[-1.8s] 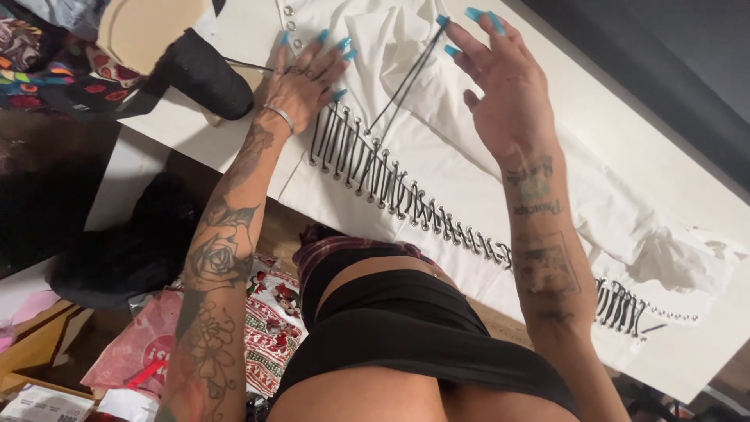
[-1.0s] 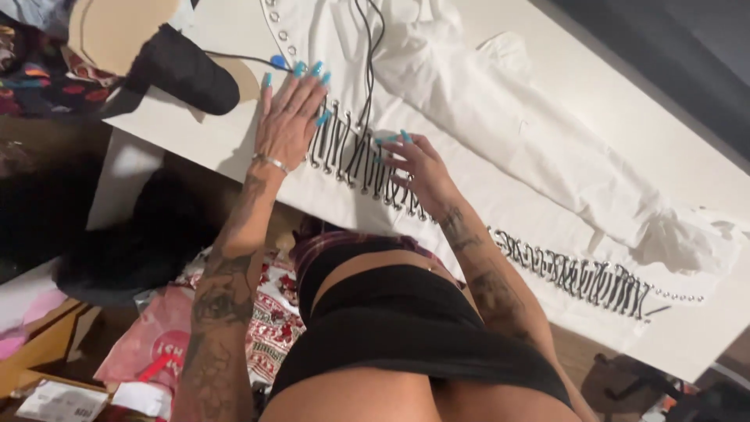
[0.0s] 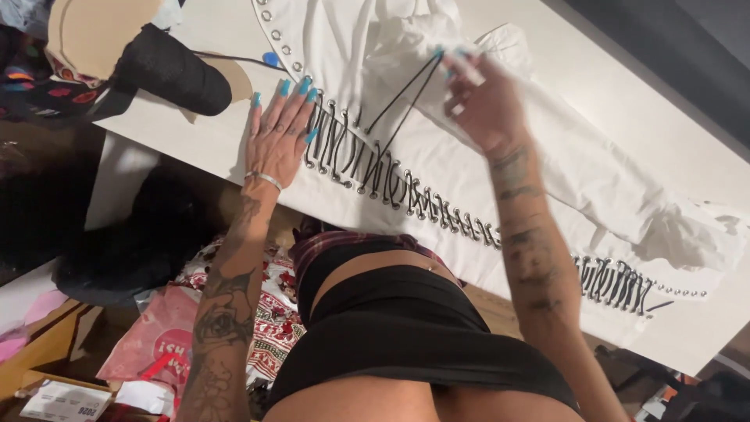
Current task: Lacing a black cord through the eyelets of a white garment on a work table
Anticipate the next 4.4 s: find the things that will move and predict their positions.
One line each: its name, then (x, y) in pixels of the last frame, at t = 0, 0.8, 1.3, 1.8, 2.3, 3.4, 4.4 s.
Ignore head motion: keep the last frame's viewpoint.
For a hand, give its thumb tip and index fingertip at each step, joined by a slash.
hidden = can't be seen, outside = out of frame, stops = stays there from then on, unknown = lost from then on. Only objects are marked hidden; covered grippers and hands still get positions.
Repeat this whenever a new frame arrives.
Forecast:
black cord: (384, 141) (384, 161) (381, 159) (397, 149) (395, 167) stops
white garment with eyelets: (480, 152) (480, 152) (480, 152) (480, 152) (480, 152) (479, 135) (535, 183)
left hand: (311, 131)/(315, 98) (319, 137)/(326, 104) (313, 139)/(323, 107) (314, 139)/(323, 108) (315, 143)/(315, 107) (315, 229)/(339, 216) (341, 175)/(363, 153)
right hand: (481, 56)/(461, 54) (434, 138)/(423, 145) (413, 146)/(404, 155) (495, 82)/(476, 85) (512, 65)/(522, 68) (367, 98)/(338, 73) (479, 247)/(474, 226)

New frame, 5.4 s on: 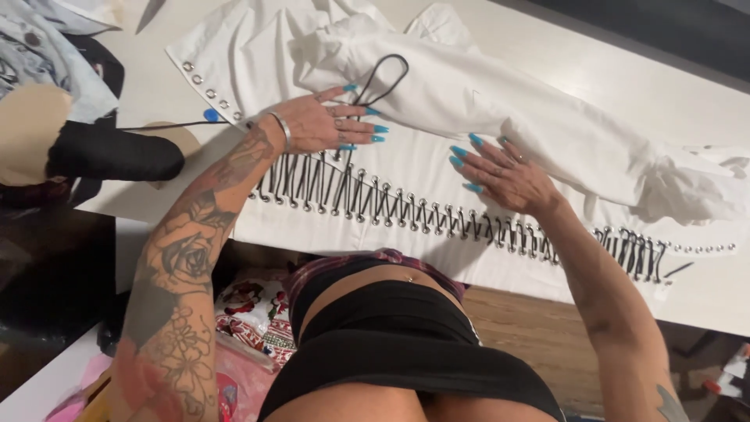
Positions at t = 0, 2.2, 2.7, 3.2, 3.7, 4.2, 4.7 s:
black cord: (363, 188) (356, 169) (360, 179) (365, 175) (367, 174) (362, 182) (369, 180)
left hand: (347, 145)/(374, 140) (254, 54)/(296, 56) (306, 111)/(329, 112) (295, 110)/(328, 102) (290, 110)/(326, 106) (291, 113)/(328, 107) (290, 102)/(327, 103)
right hand: (471, 188)/(453, 161) (451, 22)/(426, 28) (388, 166)/(382, 175) (404, 155)/(388, 161) (471, 56)/(454, 60) (416, 159)/(401, 178) (425, 149)/(401, 166)

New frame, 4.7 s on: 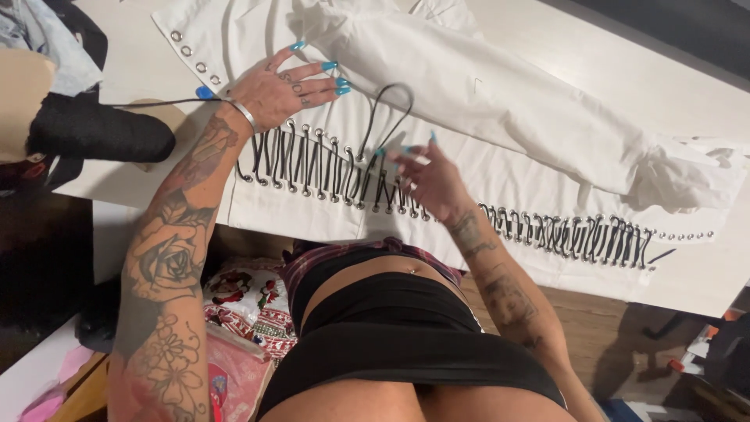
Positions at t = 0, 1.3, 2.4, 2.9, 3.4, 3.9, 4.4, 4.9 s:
black cord: (377, 166) (393, 176) (390, 184) (393, 175) (398, 169) (389, 187) stops
white garment with eyelets: (451, 129) (451, 129) (451, 129) (451, 129) (451, 129) (461, 131) (468, 134) (471, 143)
left hand: (294, 84)/(334, 87) (327, 125)/(366, 124) (349, 124)/(384, 115) (349, 121)/(383, 116) (334, 118)/(389, 117) (364, 237)/(383, 230) (407, 262)/(433, 256) (403, 268)/(429, 262)
right hand: (434, 136)/(410, 152) (423, 163)/(414, 175) (426, 169)/(418, 177) (439, 145)/(427, 146) (490, 96)/(481, 101) (495, 177)/(495, 146) (461, 172)/(437, 145) (468, 186)/(460, 153)

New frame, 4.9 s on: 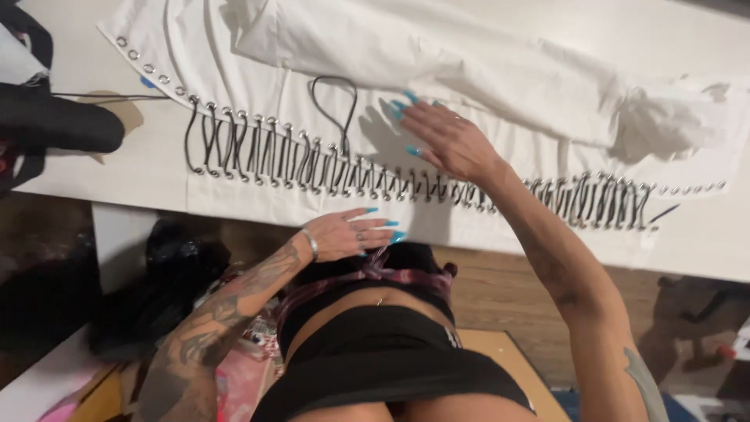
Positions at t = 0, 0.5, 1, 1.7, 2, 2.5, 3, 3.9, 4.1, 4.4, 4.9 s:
black cord: (357, 173) (357, 173) (357, 173) (361, 173) (360, 169) (354, 170) (357, 169) (363, 166) (366, 175) (366, 175) (377, 163)
left hand: (365, 251)/(391, 242) (350, 247)/(376, 241) (337, 248)/(365, 245) (321, 201)/(332, 189) (333, 229)/(352, 224) (323, 229)/(351, 229) (331, 236)/(352, 231) (330, 232)/(357, 231) (357, 232)/(379, 228) (361, 234)/(381, 225) (354, 236)/(378, 226)
right hand: (411, 154)/(400, 121) (533, 244)/(579, 236) (532, 253)/(576, 243) (408, 142)/(386, 161) (403, 135)/(380, 156) (417, 63)/(394, 96) (396, 117)/(376, 134) (416, 95)/(402, 118) (401, 144)/(393, 157) (405, 146)/(393, 163) (452, 62)/(426, 76)

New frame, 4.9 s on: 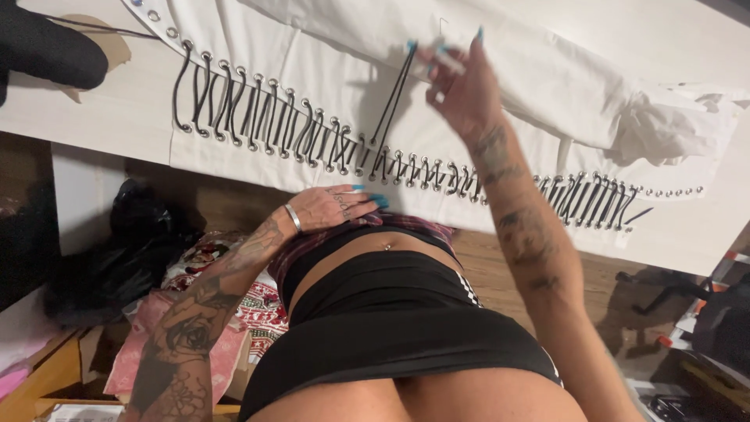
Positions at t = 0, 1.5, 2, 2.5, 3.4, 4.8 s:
black cord: (381, 141) (380, 156) (384, 161) (395, 153) (401, 166) (419, 171)
left hand: (353, 214)/(379, 206) (363, 220)/(395, 224) (373, 225)/(397, 226) (373, 225)/(398, 226) (384, 224)/(411, 221) (380, 225)/(405, 223)
right hand: (478, 42)/(448, 54) (469, 27)/(470, 27) (431, 150)/(420, 162) (496, 68)/(468, 79) (452, 153)/(431, 168) (479, 154)/(456, 159)

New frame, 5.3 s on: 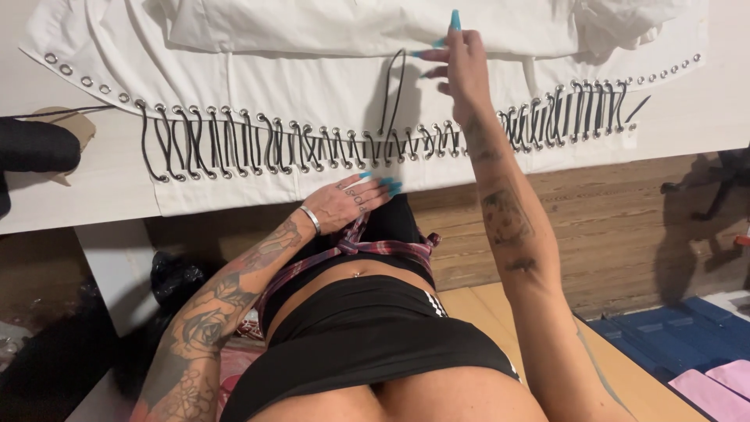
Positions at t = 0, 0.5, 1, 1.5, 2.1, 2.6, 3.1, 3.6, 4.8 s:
black cord: (389, 131) (395, 127) (395, 127) (395, 127) (401, 128) (403, 117) (412, 127) stops
left hand: (361, 206)/(391, 196) (379, 201)/(403, 187) (377, 199)/(401, 188) (384, 196)/(408, 187) (380, 195)/(405, 187) (378, 202)/(405, 189) (381, 205)/(404, 190) (377, 200)/(400, 191) (384, 200)/(408, 191)
right hand: (453, 31)/(447, 45) (402, 75)/(399, 38) (463, 70)/(437, 78) (464, 113)/(453, 123) (455, 82)/(437, 91) (464, 43)/(448, 63) (450, 113)/(440, 119) (454, 60)/(443, 73) (472, 40)/(464, 58)

